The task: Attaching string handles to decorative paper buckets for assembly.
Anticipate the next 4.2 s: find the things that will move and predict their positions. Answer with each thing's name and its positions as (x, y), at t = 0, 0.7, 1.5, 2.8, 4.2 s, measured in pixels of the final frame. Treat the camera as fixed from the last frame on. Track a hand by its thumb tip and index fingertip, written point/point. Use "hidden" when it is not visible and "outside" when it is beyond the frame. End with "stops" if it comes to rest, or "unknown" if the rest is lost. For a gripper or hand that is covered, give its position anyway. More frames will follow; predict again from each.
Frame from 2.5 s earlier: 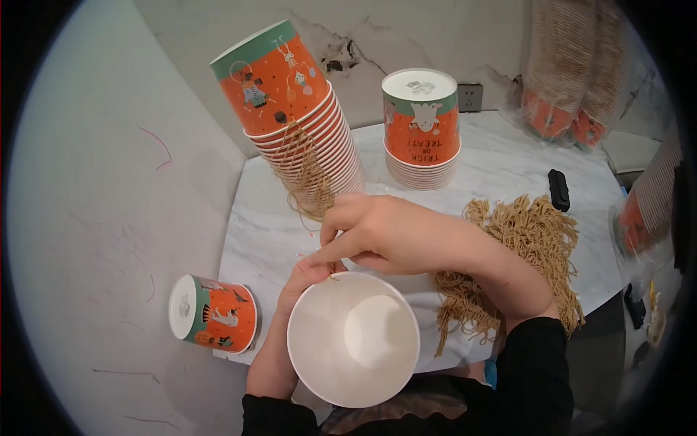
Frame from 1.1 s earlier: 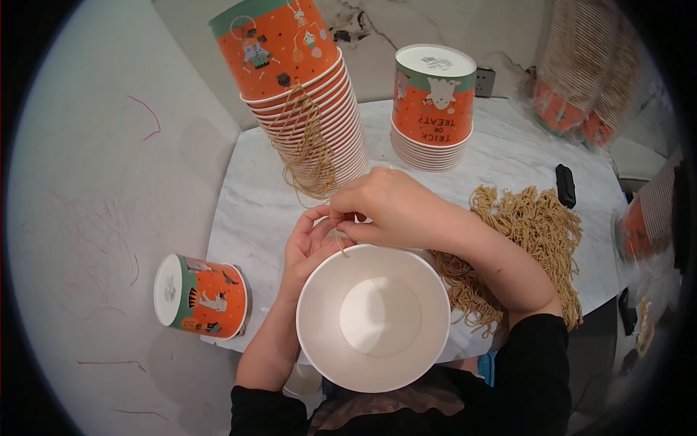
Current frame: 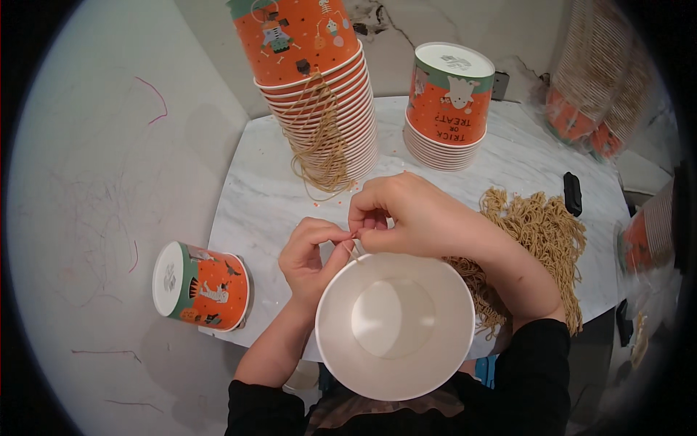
orange and green Halloween paper bucket: (394, 325) (394, 328) (387, 315) stops
piece of tan twine: (353, 245) (347, 263) (354, 240) (354, 235) (358, 241)
left hand: (348, 243)/(344, 234) (330, 254)/(336, 255) (345, 236)/(351, 237) (342, 229)/(352, 225) (347, 231)/(349, 233)
right hand: (367, 237)/(368, 231) (354, 255)/(363, 248) (370, 243)/(360, 232) (363, 231)/(366, 220) (376, 241)/(384, 233)

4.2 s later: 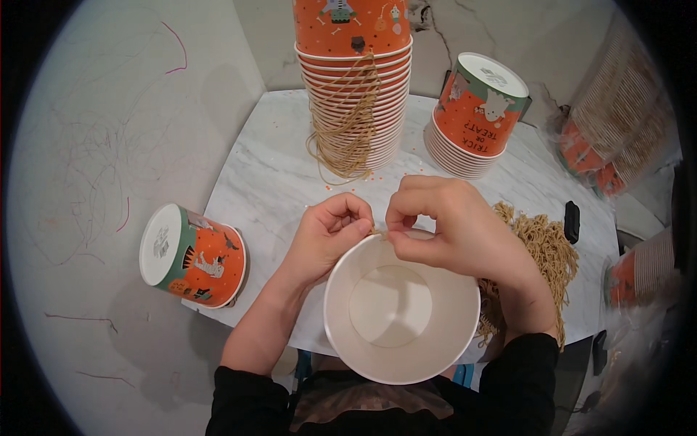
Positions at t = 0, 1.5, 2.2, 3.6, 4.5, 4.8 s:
orange and green Halloween paper bucket: (401, 307) (404, 314) (405, 313) (390, 315) (361, 280) (354, 247)
piece of tan twine: (379, 231) (371, 222) (377, 233) (374, 213) (401, 194) (474, 163)
left hand: (366, 219)/(367, 222) (357, 207)/(357, 201) (365, 217)/(374, 214) (368, 232)/(365, 243) (328, 212)/(339, 211) (307, 182)/(326, 191)
right hand: (401, 234)/(409, 227) (378, 212)/(375, 209) (370, 209)/(365, 196) (375, 191)/(377, 181) (450, 190)/(445, 173) (565, 158)/(557, 147)

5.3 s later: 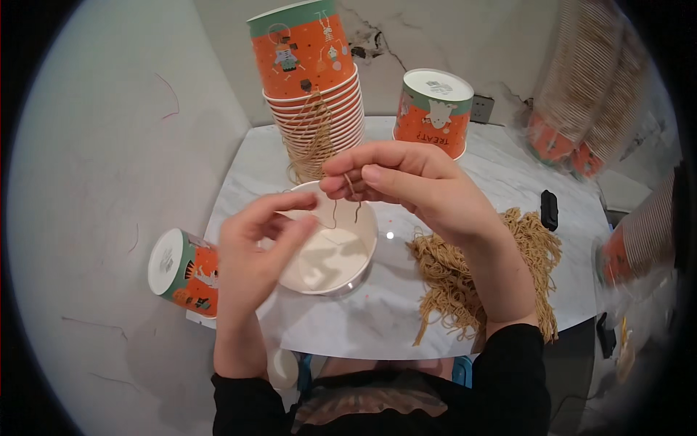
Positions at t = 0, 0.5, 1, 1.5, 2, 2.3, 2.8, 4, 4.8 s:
orange and green Halloween paper bucket: (326, 242) (326, 242) (326, 242) (326, 242) (338, 202) (337, 206) (338, 203) (348, 193) (329, 218)
piece of tan twine: (335, 207) (347, 205) (321, 211) (342, 214) hidden hidden hidden hidden (341, 182)
left hand: (302, 218)/(298, 192) (315, 199)/(322, 184) (311, 208)/(311, 198) (336, 287)/(331, 249) (308, 217)/(310, 174) (310, 218)/(312, 169) (311, 206)/(312, 176) (335, 185)/(356, 166) (324, 245)/(333, 219)
right hand: (364, 168)/(330, 166) (374, 170)/(365, 155) (328, 211)/(334, 213) (360, 181)/(358, 178) (356, 211)/(350, 202) (351, 221)/(347, 210) (351, 217)/(347, 208) (378, 193)/(373, 172) (351, 235)/(334, 218)

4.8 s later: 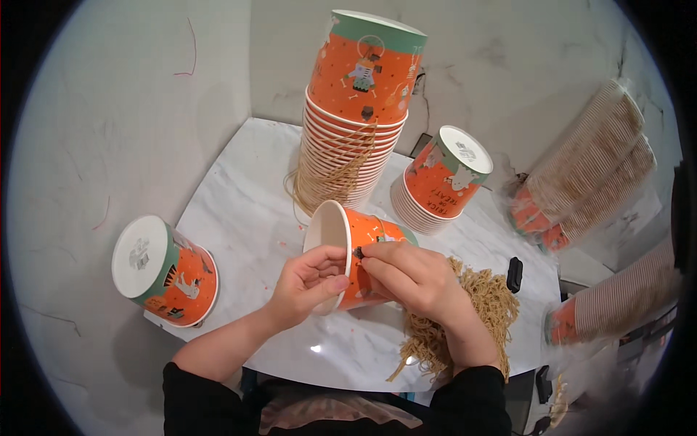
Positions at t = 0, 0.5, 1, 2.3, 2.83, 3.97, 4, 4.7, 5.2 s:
orange and green Halloween paper bucket: (359, 257) (359, 264) (356, 269) (378, 333) (382, 324) (373, 317) stops
piece of tan twine: (381, 226) (378, 237) (377, 242) (380, 267) (354, 258) (328, 304) (327, 302) (333, 294) (330, 294)
left hand: (343, 280)/(354, 255) (339, 295)/(356, 276) (344, 295)/(355, 281) (375, 256)/(372, 251) (331, 257)/(334, 241) (341, 252)/(346, 229) (339, 250)/(342, 231) (364, 249)/(358, 242) (362, 254)/(363, 251)
right hand: (375, 278)/(370, 262) (376, 292)/(368, 274) (376, 301)/(366, 281) (388, 276)/(386, 268) (382, 266)/(380, 260) (383, 241)/(381, 234) (384, 240)/(383, 233) (382, 249)/(381, 238) (385, 260)/(387, 249)

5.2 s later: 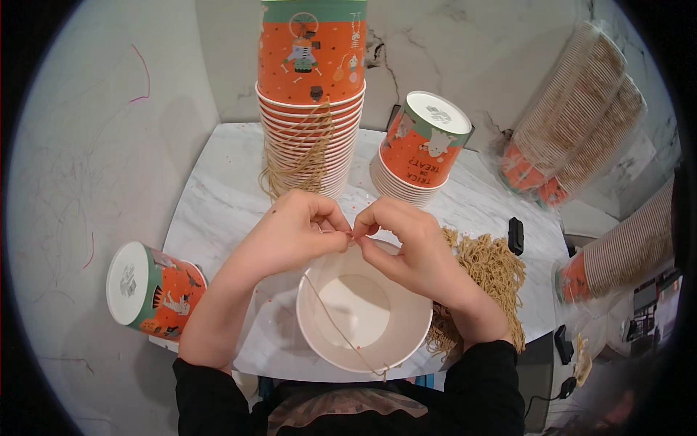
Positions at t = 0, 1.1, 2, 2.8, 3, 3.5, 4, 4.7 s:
orange and green Halloween paper bucket: (364, 307) (362, 307) (362, 308) (362, 302) (362, 299) (358, 295) stops
piece of tan twine: (314, 289) (309, 277) (316, 284) (315, 279) (316, 276) (316, 271) stops
left hand: (341, 241)/(342, 238) (343, 229)/(341, 236) (345, 234)/(340, 231) (350, 217)/(350, 211) (351, 215)/(351, 210) (347, 219)/(346, 211) (348, 213)/(336, 205) (350, 224)/(339, 225)
right hand: (364, 245)/(364, 232) (356, 243)/(363, 233) (358, 246)/(364, 236) (367, 224)/(372, 217) (365, 217)/(369, 213) (362, 223)/(367, 214) (364, 221)/(366, 213) (358, 223)/(359, 218)

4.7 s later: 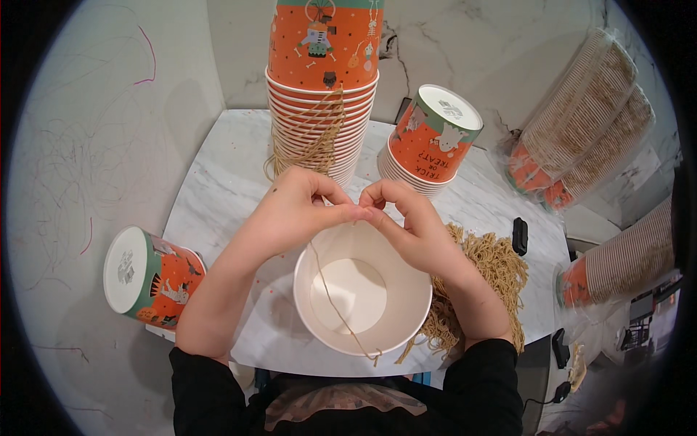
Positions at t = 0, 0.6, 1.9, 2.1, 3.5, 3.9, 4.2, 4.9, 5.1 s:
orange and green Halloween paper bucket: (363, 288) (362, 288) (358, 298) (357, 299) (345, 306) (340, 304) (342, 305) (386, 195) (360, 187)
piece of tan twine: (317, 259) (316, 261) (320, 258) (325, 255) (293, 266) (295, 262) (301, 257) hidden hidden
left hand: (357, 215)/(346, 216) (353, 214)/(345, 218) (347, 208)/(345, 195) (347, 204)/(344, 189) (326, 186)/(306, 175) (316, 198)/(310, 189) (307, 212)/(307, 197) (288, 119)/(328, 120) (253, 115)/(292, 110)
right hand: (366, 214)/(367, 209) (361, 226)/(370, 216) (358, 212)/(360, 207) (355, 215)/(357, 214) (351, 230)/(344, 236) (366, 237)/(355, 230) (414, 286)/(387, 272) (421, 216)/(406, 169) (394, 244)/(405, 139)

